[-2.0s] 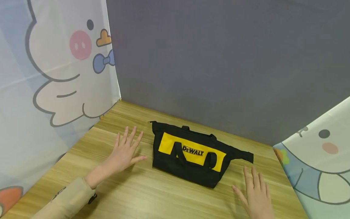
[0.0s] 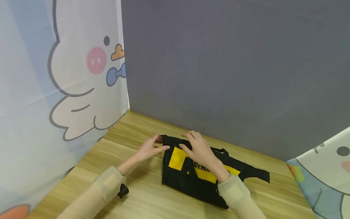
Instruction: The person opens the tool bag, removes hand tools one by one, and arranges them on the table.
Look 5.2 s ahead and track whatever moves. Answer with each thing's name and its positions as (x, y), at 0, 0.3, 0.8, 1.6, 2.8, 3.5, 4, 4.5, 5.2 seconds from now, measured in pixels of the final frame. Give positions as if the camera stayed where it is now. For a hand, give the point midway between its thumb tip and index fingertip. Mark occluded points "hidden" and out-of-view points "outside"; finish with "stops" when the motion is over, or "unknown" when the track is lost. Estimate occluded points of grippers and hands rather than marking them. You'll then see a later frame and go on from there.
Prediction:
black and yellow DeWalt tool bag: (201, 172) (201, 172) (194, 173) (194, 172) (198, 173) stops
right hand: (180, 142) (170, 139) (159, 138) (160, 138) (166, 137) (168, 136) (169, 136) (171, 136) (173, 136)

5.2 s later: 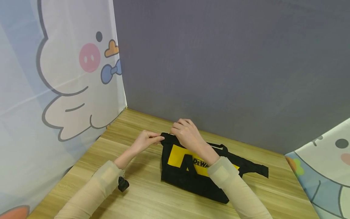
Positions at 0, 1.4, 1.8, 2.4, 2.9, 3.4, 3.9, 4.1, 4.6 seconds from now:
right hand: (171, 134) (171, 133) (172, 133) (173, 134) (174, 134) (174, 134) (172, 133) (174, 135) (179, 137)

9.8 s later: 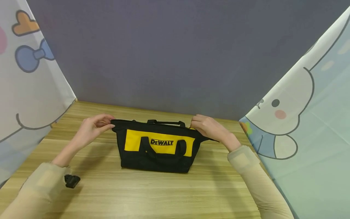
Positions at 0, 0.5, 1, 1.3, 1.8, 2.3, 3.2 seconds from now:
right hand: (192, 130) (198, 131) (200, 131) (207, 130) (210, 131) (215, 132) (221, 137)

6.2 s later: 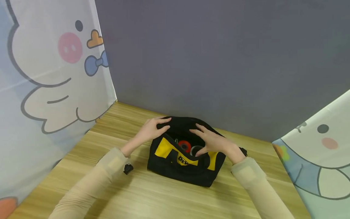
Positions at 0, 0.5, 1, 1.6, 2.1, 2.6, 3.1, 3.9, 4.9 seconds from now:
white tape roll: (197, 151) (197, 151) (197, 151) (197, 151) (194, 154) (194, 152) (193, 150) (189, 144) (192, 139)
left hand: (169, 124) (168, 130) (168, 132) (171, 136) (171, 136) (172, 136) (170, 134) (169, 135) (170, 137)
right hand: (193, 144) (190, 148) (185, 147) (189, 154) (194, 153) unknown

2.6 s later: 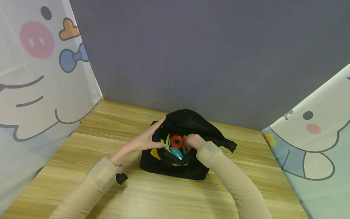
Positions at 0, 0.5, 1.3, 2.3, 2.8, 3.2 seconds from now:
white tape roll: (188, 146) (187, 145) (183, 139) (185, 134) (188, 132) (196, 131)

